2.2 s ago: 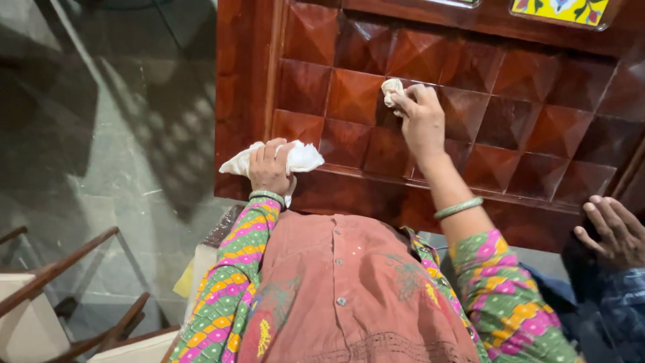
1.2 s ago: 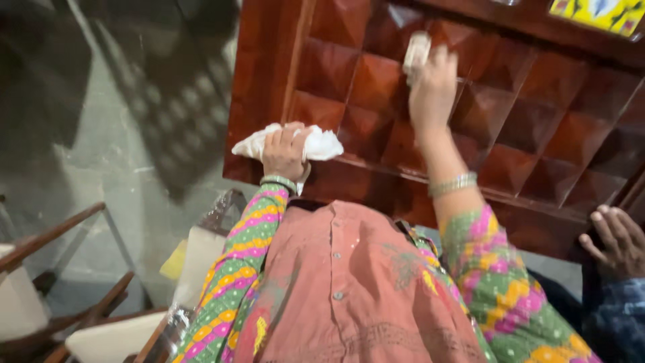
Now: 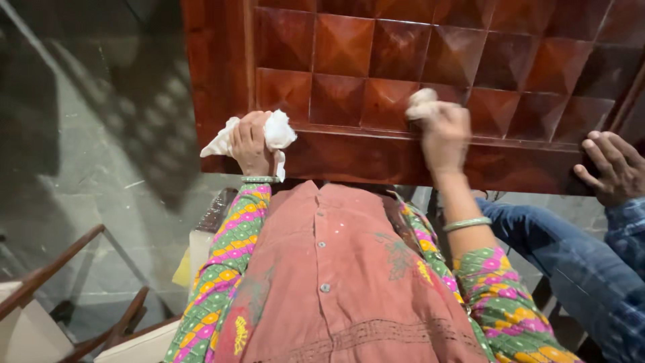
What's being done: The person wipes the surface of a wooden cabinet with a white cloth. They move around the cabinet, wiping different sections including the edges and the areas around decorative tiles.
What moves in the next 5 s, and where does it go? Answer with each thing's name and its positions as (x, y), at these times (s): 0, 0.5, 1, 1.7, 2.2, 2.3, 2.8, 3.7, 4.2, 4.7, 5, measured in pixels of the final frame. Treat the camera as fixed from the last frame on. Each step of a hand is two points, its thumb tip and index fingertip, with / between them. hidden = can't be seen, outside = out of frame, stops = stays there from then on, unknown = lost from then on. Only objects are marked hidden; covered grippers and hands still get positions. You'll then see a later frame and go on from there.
large white cloth: (252, 135) (242, 136) (241, 134) (249, 133) (247, 134) (247, 132) (235, 130) (344, 57) (364, 44) (348, 53) (350, 50)
small beige rag wad: (422, 105) (406, 76) (377, 95) (333, 85) (397, 117) (474, 121) (389, 116) (551, 112) (591, 88) outside (572, 73)
left hand: (276, 134)/(266, 113) (266, 135)/(256, 112) (266, 134)/(253, 111) (274, 130)/(263, 107) (272, 127)/(262, 108) (269, 126)/(261, 109) (257, 129)/(250, 106) (357, 63)/(366, 41) (379, 51)/(390, 23) (362, 65)/(377, 32) (367, 62)/(381, 30)
right hand: (428, 117)/(422, 113) (413, 87)/(409, 80) (387, 102)/(383, 95) (347, 102)/(339, 97) (415, 129)/(409, 126) (483, 131)/(477, 130) (407, 130)/(400, 124) (542, 125)/(547, 121) (575, 101)/(582, 90) outside (561, 86)/(573, 67)

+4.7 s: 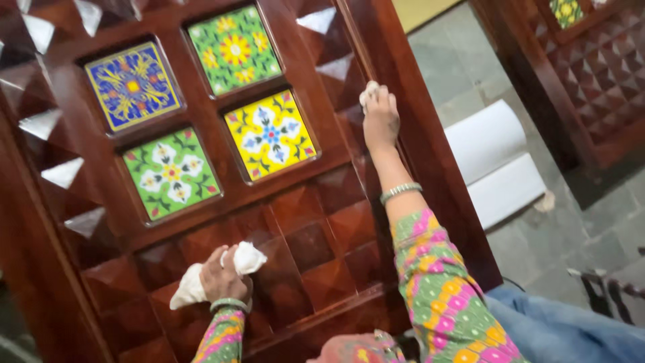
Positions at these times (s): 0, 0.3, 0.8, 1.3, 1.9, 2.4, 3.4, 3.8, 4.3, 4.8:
large white cloth: (220, 273) (219, 272) (219, 280) (220, 284) (221, 287) (221, 284) (217, 292) (215, 275) (240, 353) outside
small beige rag wad: (369, 95) (391, 206) (327, 85) (352, 147) (289, 40) (336, 177) (366, 144) (379, 130) (380, 247) (423, 241)
left hand: (239, 271)/(236, 246) (240, 268)/(237, 245) (235, 276)/(233, 253) (237, 276)/(235, 256) (242, 278)/(236, 260) (243, 278)/(236, 258) (241, 285)/(233, 265) (232, 271)/(228, 250) (257, 349)/(253, 330) outside/(223, 346)
right hand: (370, 104)/(366, 92) (391, 216)/(387, 203) (328, 94)/(329, 93) (350, 153)/(347, 146) (297, 51)/(293, 49) (347, 180)/(339, 175) unknown

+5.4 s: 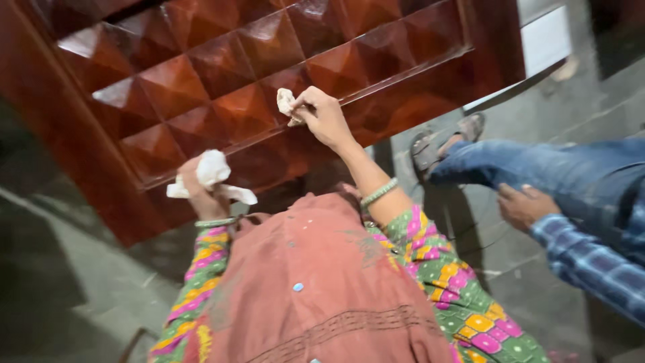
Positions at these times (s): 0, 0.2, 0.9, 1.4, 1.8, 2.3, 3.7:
large white cloth: (210, 175) (206, 176) (208, 178) (223, 162) (240, 140) (261, 35) (270, 53)
small beige rag wad: (287, 104) (330, 117) (270, 148) (458, 74) hidden hidden outside
left hand: (217, 169)/(205, 157) (191, 169)/(196, 158) (211, 178)/(202, 162) (229, 161)/(222, 144) (258, 137)/(254, 115) (279, 37)/(278, 8) (287, 61)/(283, 24)
right hand: (301, 113)/(299, 110) (340, 119)/(339, 116) (277, 191)/(277, 147) (417, 99)/(460, 74) (436, 61)/(485, 36) outside outside

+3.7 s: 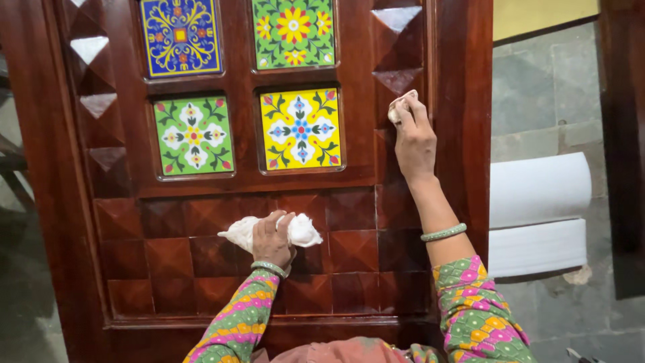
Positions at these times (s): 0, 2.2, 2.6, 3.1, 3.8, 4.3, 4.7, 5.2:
large white cloth: (272, 231) (279, 240) (280, 230) (281, 232) (281, 234) (279, 231) (278, 220) (226, 301)
small beige rag wad: (401, 107) (376, 1) (382, 158) (393, 55) (404, 67) (415, 74) (398, 205) (389, 164)
left hand: (286, 237)/(291, 213) (293, 242)/(298, 220) (293, 235)/(298, 212) (297, 236)/(300, 214) (295, 236)/(300, 214) (295, 233)/(300, 213) (293, 223)/(298, 202) (237, 302)/(232, 282)
right hand: (398, 114)/(398, 95) (385, 8)/(378, 2) (384, 152)/(380, 148) (397, 59)/(397, 61) (407, 67)/(407, 69) (421, 72)/(417, 76) (402, 206)/(402, 204) (395, 159)/(400, 159)

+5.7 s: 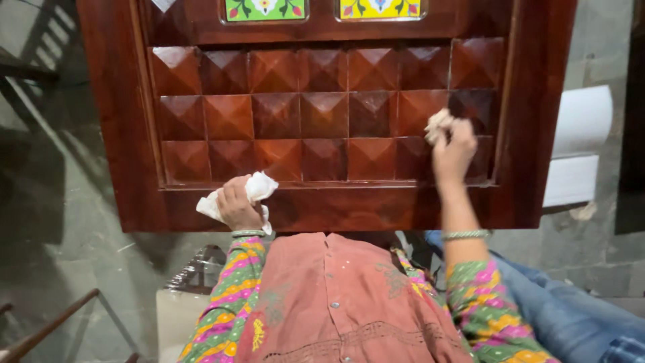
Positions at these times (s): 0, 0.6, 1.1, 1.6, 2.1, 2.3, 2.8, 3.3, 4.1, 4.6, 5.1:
large white cloth: (240, 196) (243, 199) (246, 194) (219, 197) (187, 283) (198, 316) (202, 319) (179, 230) (273, 193) (359, 188) (357, 185)
small beige rag wad: (438, 125) (447, 147) (322, 160) (437, 150) (286, 172) (204, 174) (289, 165) (348, 186) (412, 202) (490, 196) (512, 126)
left hand: (257, 189)/(248, 175) (260, 193)/(253, 178) (263, 190)/(255, 173) (239, 189)/(223, 174) (178, 283)/(165, 282) (187, 322)/(164, 330) (189, 324)/(174, 333) (187, 230)/(175, 226) (274, 204)/(265, 176) (368, 194)/(382, 177) (370, 194)/(385, 174)
right hand: (437, 126)/(439, 124) (455, 139)/(460, 139) (326, 166)/(322, 166) (442, 159)/(440, 156) (291, 177)/(292, 170) (210, 178)/(209, 172) (293, 172)/(296, 162) (349, 199)/(343, 196) (418, 212)/(418, 209) (490, 205)/(493, 196) (509, 144)/(513, 138)

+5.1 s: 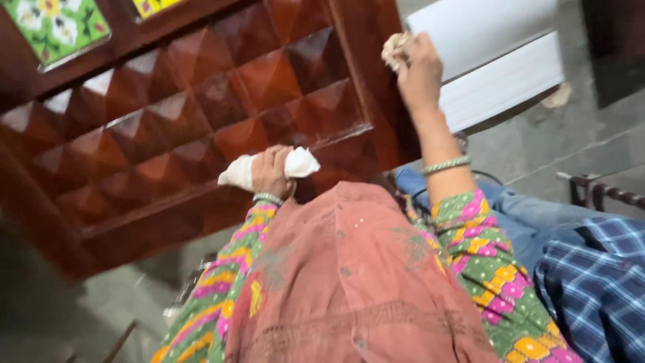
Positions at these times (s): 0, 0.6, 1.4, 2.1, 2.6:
large white cloth: (269, 167) (287, 158) (371, 149) (370, 162) (380, 156)
small beige rag wad: (397, 50) (379, 52) outside outside outside
left hand: (289, 171)/(292, 148) (307, 159)/(306, 137) (385, 141)/(378, 121) (377, 152)/(356, 144) (373, 161)/(357, 164)
right hand: (402, 70)/(402, 63) (384, 55)/(382, 54) outside outside outside

